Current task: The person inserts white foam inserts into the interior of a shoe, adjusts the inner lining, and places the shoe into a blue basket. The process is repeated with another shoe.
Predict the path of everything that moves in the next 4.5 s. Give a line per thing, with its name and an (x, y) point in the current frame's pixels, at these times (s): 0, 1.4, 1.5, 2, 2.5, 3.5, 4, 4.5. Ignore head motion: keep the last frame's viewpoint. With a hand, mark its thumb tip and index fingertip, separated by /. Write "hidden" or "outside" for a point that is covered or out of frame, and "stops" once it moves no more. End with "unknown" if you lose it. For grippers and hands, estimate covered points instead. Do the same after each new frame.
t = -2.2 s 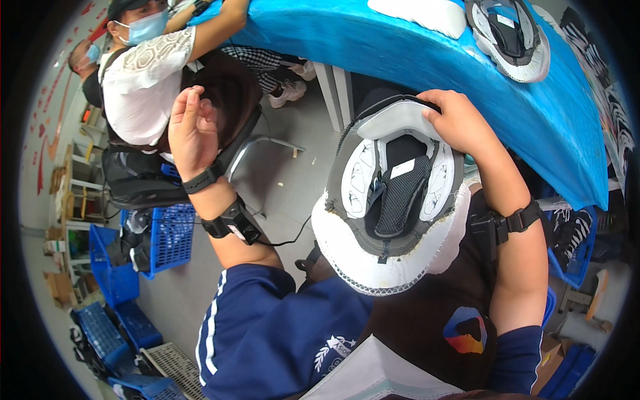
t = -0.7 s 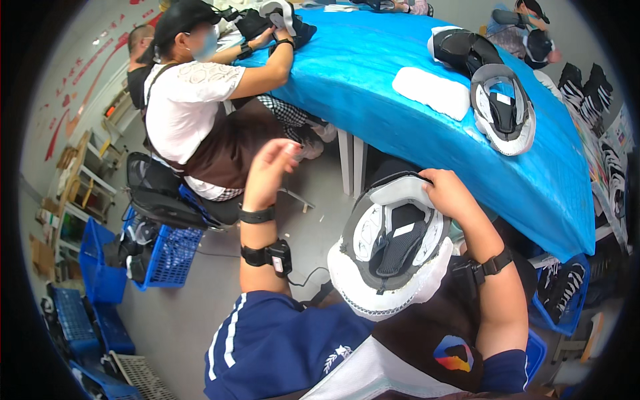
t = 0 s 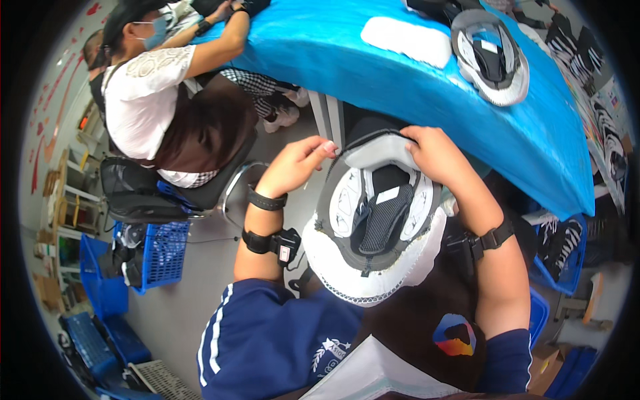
black shoe upper with white and gray lining: (377, 215) (377, 222) (377, 222) (377, 222) (377, 225) (395, 224) (452, 256) (452, 251)
left hand: (331, 148)/(334, 150) (305, 115)/(315, 130) (304, 115)/(312, 130) (308, 104)/(318, 117) (307, 98)/(317, 112) (287, 90)/(307, 77) (536, 186)/(564, 104) unknown
right hand: (407, 145)/(401, 133) (410, 147)/(405, 135) (411, 147)/(405, 135) (412, 149)/(408, 135) (417, 153)/(412, 138) (449, 173)/(447, 157) (509, 219)/(515, 193) unknown

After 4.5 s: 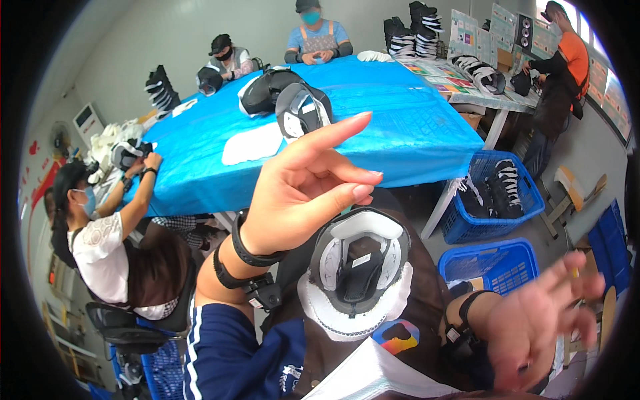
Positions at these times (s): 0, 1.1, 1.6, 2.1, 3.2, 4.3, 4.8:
left hand: (362, 196)/(353, 113) (174, 240)/(161, 228) (143, 234)/(141, 233) (154, 184)/(157, 174) (189, 183)/(186, 170) (121, 202)/(134, 158) (175, 178)/(191, 154)
right hand: (505, 380)/(545, 374) (432, 228)/(437, 203) (398, 216)/(401, 183) (286, 136)/(297, 93) (179, 157)/(170, 139) (205, 164)/(210, 154) (174, 166)/(183, 172)

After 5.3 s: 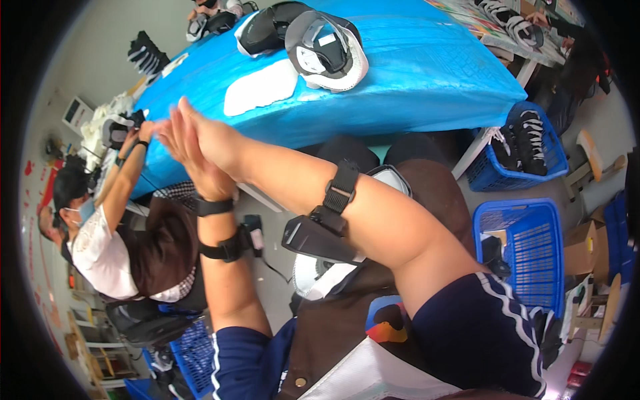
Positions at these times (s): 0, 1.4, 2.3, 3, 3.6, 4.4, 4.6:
black shoe upper with white and gray lining: (335, 268) (335, 268) (335, 268) (335, 268) (375, 230) (416, 231) (399, 227)
left hand: (214, 135)/(182, 105) (151, 108)/(136, 91) (162, 132)/(143, 95) (177, 151)/(162, 104) (279, 258)/(257, 225) (302, 271)/(299, 261) (280, 290)/(277, 285)
right hand: (188, 110)/(165, 126) (193, 124)/(209, 149) (221, 163)/(196, 100) (253, 174)/(203, 152) (427, 200)/(432, 148) (473, 207)/(462, 197) (459, 205)/(446, 190)

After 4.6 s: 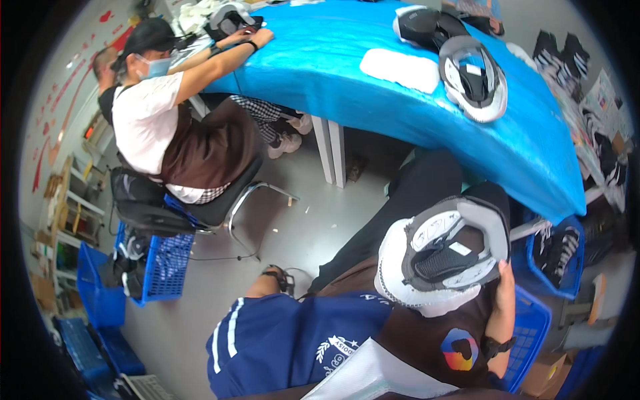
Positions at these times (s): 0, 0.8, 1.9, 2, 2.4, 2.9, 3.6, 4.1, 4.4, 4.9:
black shoe upper with white and gray lining: (444, 256) (439, 256) (515, 246) (517, 246) (519, 252) (523, 265) (517, 285) (515, 278) (510, 257) (508, 249)
left hand: (292, 250)/(291, 244) (312, 231)/(316, 233) (530, 229)/(533, 200) (532, 229)/(540, 204) (535, 229)/(541, 226) (527, 280)/(542, 247) (527, 283)/(534, 260) (543, 258)/(541, 239) (510, 247)/(520, 237) (507, 229)/(520, 207)
right hand: (500, 265)/(495, 248) (494, 268)/(490, 250) (548, 248)/(551, 216) (548, 252)/(551, 220) (550, 255)/(555, 241) (569, 280)/(556, 277) (566, 291)/(549, 288) (569, 276)/(554, 273) (539, 277)/(543, 264) (550, 246)/(548, 235)

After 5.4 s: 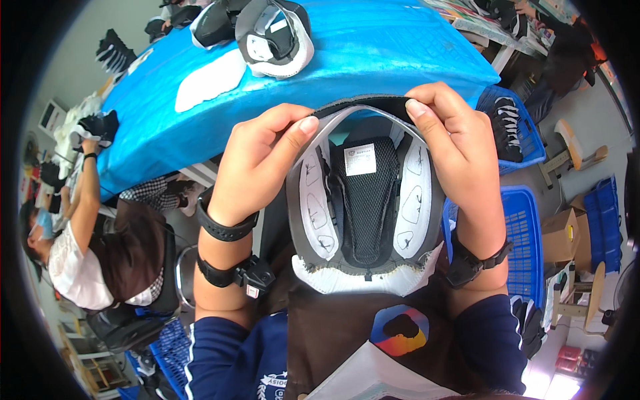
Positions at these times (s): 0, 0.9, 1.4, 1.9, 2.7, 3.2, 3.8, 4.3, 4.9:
black shoe upper with white and gray lining: (364, 195) (367, 205) (370, 209) (369, 211) (362, 212) (361, 215) (362, 207) (360, 209) (358, 214)
left hand: (313, 125)/(315, 123) (286, 118)/(317, 127) (330, 175)/(328, 135) (338, 175)/(331, 138) (323, 169)/(322, 153) (324, 168)/(304, 176) (358, 138)/(354, 136) (360, 136)/(349, 146) (348, 144)/(339, 154)
right hand: (412, 106)/(408, 105) (409, 127)/(404, 127) (413, 132)/(405, 129) (413, 137)/(405, 133) (395, 155)/(395, 134) (393, 155)/(392, 140) (396, 161)/(402, 156) (390, 158)/(394, 156) (381, 168)/(383, 160)

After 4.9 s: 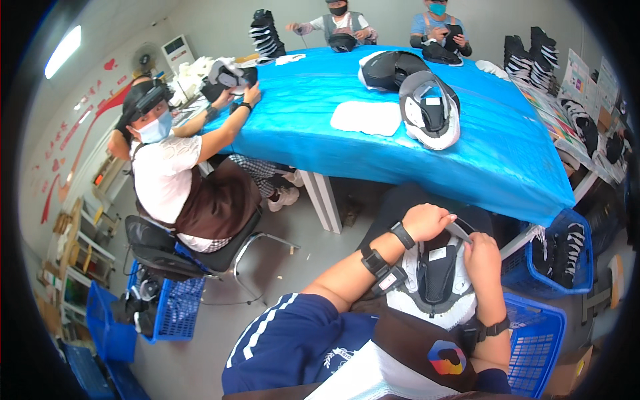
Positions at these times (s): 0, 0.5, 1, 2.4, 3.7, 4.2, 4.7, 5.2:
black shoe upper with white and gray lining: (436, 272) (436, 276) (429, 275) (423, 262) (430, 279) (436, 280) (438, 284) (434, 279)
left hand: (453, 217)/(443, 222) (464, 231)/(450, 223) (456, 234)/(440, 217) (453, 237)/(438, 218) (451, 245)/(432, 235) (455, 244)/(439, 235) (450, 235)/(443, 229) (439, 220)/(443, 225)
right hand: (468, 244)/(472, 239) (466, 244)/(469, 242) (460, 245)/(461, 246) (561, 254)/(593, 209) unknown

